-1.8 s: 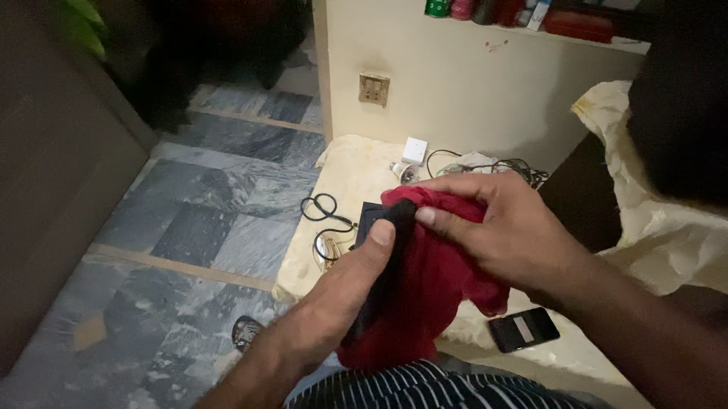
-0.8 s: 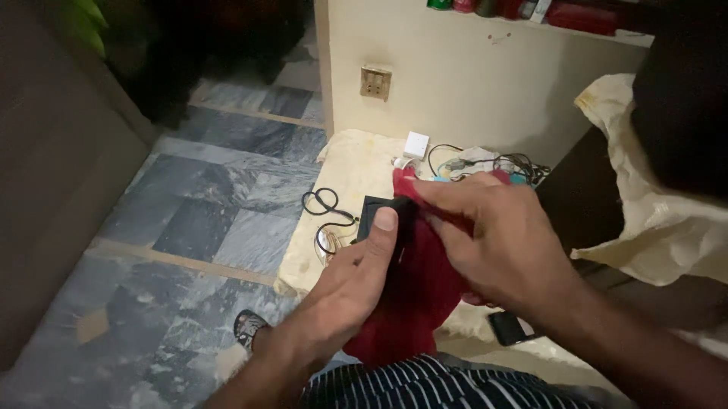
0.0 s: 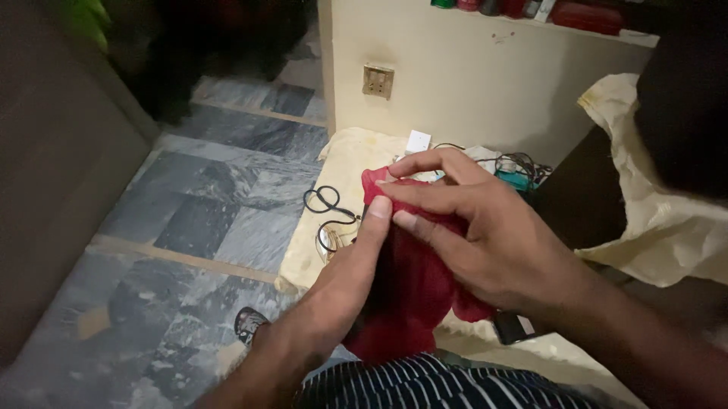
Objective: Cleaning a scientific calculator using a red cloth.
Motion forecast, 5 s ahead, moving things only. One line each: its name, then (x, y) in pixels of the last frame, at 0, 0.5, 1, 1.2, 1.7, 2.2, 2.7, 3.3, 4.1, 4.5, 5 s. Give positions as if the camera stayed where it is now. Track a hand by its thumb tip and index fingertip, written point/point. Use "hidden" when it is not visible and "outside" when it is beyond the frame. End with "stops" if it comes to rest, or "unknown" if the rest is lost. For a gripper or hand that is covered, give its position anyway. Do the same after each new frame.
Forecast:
black scientific calculator: (378, 270) (373, 277) (384, 263) (383, 262) (381, 269) (379, 271) (379, 268) (377, 265) (382, 246) (369, 258) (375, 238)
left hand: (373, 209)/(401, 249) (391, 213)/(430, 249) (394, 212)/(428, 255) (387, 209)/(428, 246) (378, 213)/(422, 244) (373, 213)/(418, 251) (373, 212)/(417, 252) (380, 201)/(425, 231) (379, 191)/(425, 230) (367, 194)/(415, 231) (373, 177)/(420, 215)
right hand: (405, 225)/(377, 190) (411, 203)/(404, 165) (434, 191)/(420, 172) (430, 201)/(412, 175) (422, 211)/(392, 177) (418, 210)/(387, 178) (430, 211)/(402, 180) (419, 204)/(390, 169) (432, 198)/(411, 157) (417, 207)/(387, 166) (424, 191)/(408, 169)

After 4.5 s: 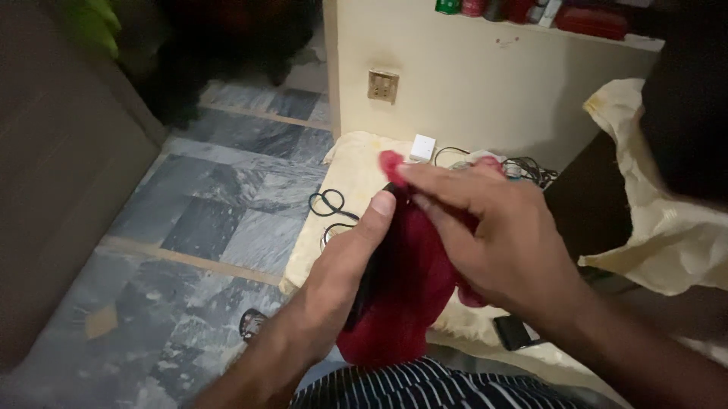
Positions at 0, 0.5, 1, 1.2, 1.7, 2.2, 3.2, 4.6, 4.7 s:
black scientific calculator: (374, 259) (380, 239) (380, 250) (380, 259) (372, 266) (371, 267) (366, 287) (363, 264) (361, 268)
left hand: (373, 196)/(420, 234) (379, 179)/(425, 218) (391, 197)/(422, 233) (397, 204)/(425, 244) (385, 206)/(418, 246) (381, 209)/(420, 245) (389, 197)/(407, 237) (404, 218)/(435, 265) (404, 214)/(438, 259)
right hand: (423, 209)/(394, 168) (430, 194)/(414, 172) (438, 185)/(415, 160) (436, 196)/(408, 164) (420, 216)/(380, 182) (421, 206)/(392, 173) (406, 204)/(380, 180) (423, 211)/(388, 182) (419, 222)/(378, 191)

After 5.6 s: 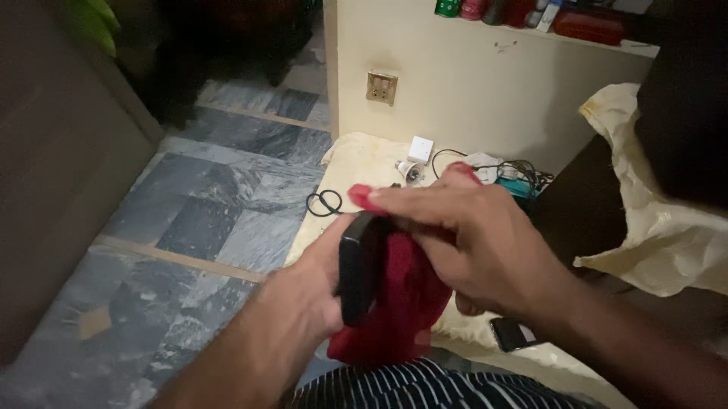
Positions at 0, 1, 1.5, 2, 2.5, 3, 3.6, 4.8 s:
black scientific calculator: (362, 264) (364, 267) (360, 280) (366, 285) (367, 276) (371, 263) (380, 246) (386, 237)
red cloth: (409, 290) (408, 290) (409, 296) (414, 295) (411, 290) (416, 284) (427, 273) (416, 275)
left hand: (393, 201)/(420, 222) (385, 201)/(412, 222) (373, 206)/(403, 225) (397, 224)/(411, 242) (409, 228)/(424, 259) (395, 226)/(422, 255) (343, 192)/(400, 193) (339, 203)/(383, 226)
right hand: (411, 234)/(366, 198) (419, 230)/(373, 199) (396, 247)/(354, 215) (390, 261)/(353, 235) (402, 254)/(370, 230) (407, 233)/(384, 219) (418, 205)/(400, 188) (421, 207)/(394, 166)

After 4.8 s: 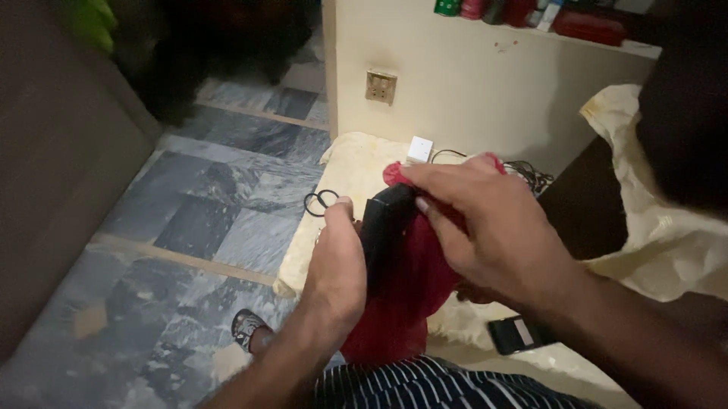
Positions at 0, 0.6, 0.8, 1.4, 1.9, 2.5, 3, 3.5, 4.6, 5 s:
black scientific calculator: (384, 239) (382, 241) (383, 240) (385, 238) (378, 243) (373, 252) (376, 248) (384, 241) (375, 268) (373, 274)
left hand: (338, 203)/(382, 227) (344, 202)/(380, 230) (341, 200)/(374, 217) (345, 201)/(379, 221) (338, 201)/(381, 211) (337, 203)/(383, 222) (338, 205)/(380, 227) (342, 198)/(395, 207) (345, 202)/(392, 215) (371, 209)/(423, 237)
right hand: (421, 209)/(393, 167) (425, 207)/(391, 172) (418, 204)/(384, 176) (430, 201)/(399, 166) (428, 203)/(399, 173) (423, 217)/(371, 177) (420, 218)/(374, 179) (422, 213)/(378, 175) (408, 224)/(360, 185) (415, 207)/(382, 181)

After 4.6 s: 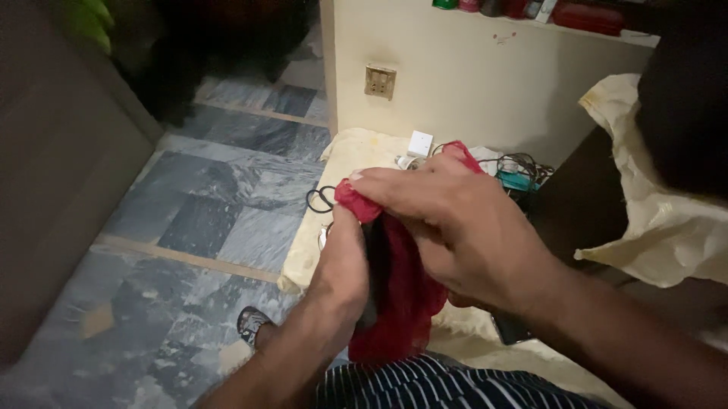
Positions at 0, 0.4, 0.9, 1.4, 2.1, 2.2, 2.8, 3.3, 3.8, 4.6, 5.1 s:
black scientific calculator: (377, 265) (375, 270) (374, 268) (377, 266) (377, 268) (374, 270) (375, 270) (363, 225) (373, 261) (351, 234) (368, 257)
red cloth: (409, 284) (415, 276) (416, 287) (414, 294) (423, 293) (420, 296) (421, 295) (408, 312) (410, 306) (419, 300) (438, 292)
left hand: (345, 199)/(392, 211) (371, 206)/(424, 233) (393, 205)/(412, 232) (396, 212)/(410, 232) (394, 205)/(412, 222) (393, 203)/(408, 222) (373, 198)/(409, 236) (375, 194)/(407, 204) (357, 198)/(368, 208) (328, 197)/(373, 191) (346, 191)/(381, 197)
right hand: (408, 220)/(359, 183) (415, 203)/(382, 178) (424, 213)/(379, 181) (423, 235)/(370, 197) (426, 236)/(371, 201) (425, 242)/(366, 207) (418, 251)/(363, 218) (423, 299)/(356, 249) (410, 282)/(347, 212) (444, 271)/(381, 215) (446, 236)/(379, 176)

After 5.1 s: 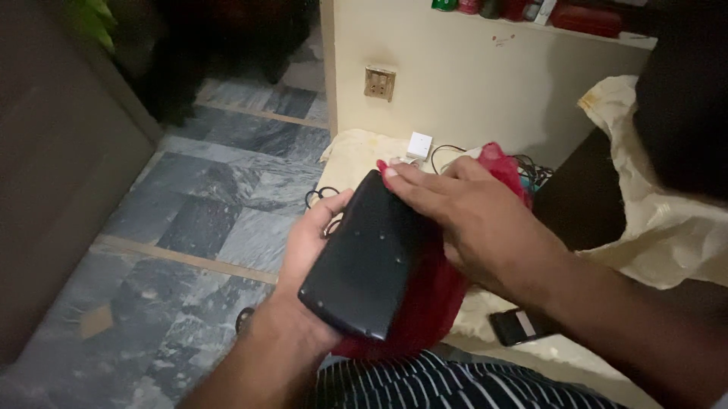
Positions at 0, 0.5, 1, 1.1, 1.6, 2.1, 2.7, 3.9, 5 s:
black scientific calculator: (366, 256) (363, 242) (358, 252) (355, 258) (356, 280) (353, 290) (353, 290) (359, 296) (363, 295)
red cloth: (436, 290) (425, 296) (441, 279) (439, 280) (438, 299) (443, 295) (435, 306) (449, 293) (454, 282)
small black battery cover: hidden (384, 173) (380, 183) (378, 189) (385, 206) (388, 219) (390, 221) (426, 210) hidden
left hand: (345, 190)/(379, 196) (325, 178)/(387, 190) (327, 187)/(381, 204) (322, 192)/(379, 211) (332, 211)/(376, 229) (341, 221)/(382, 249) (348, 221)/(382, 251) (352, 217)/(401, 226) (348, 218)/(410, 229)
right hand: (444, 235)/(377, 175) (432, 279)/(359, 218) (410, 187)/(397, 166) (423, 186)/(398, 167) (395, 228)/(390, 199) (404, 238)/(395, 205) (391, 247)/(414, 231) (420, 222)/(415, 216) (424, 203)/(427, 206)

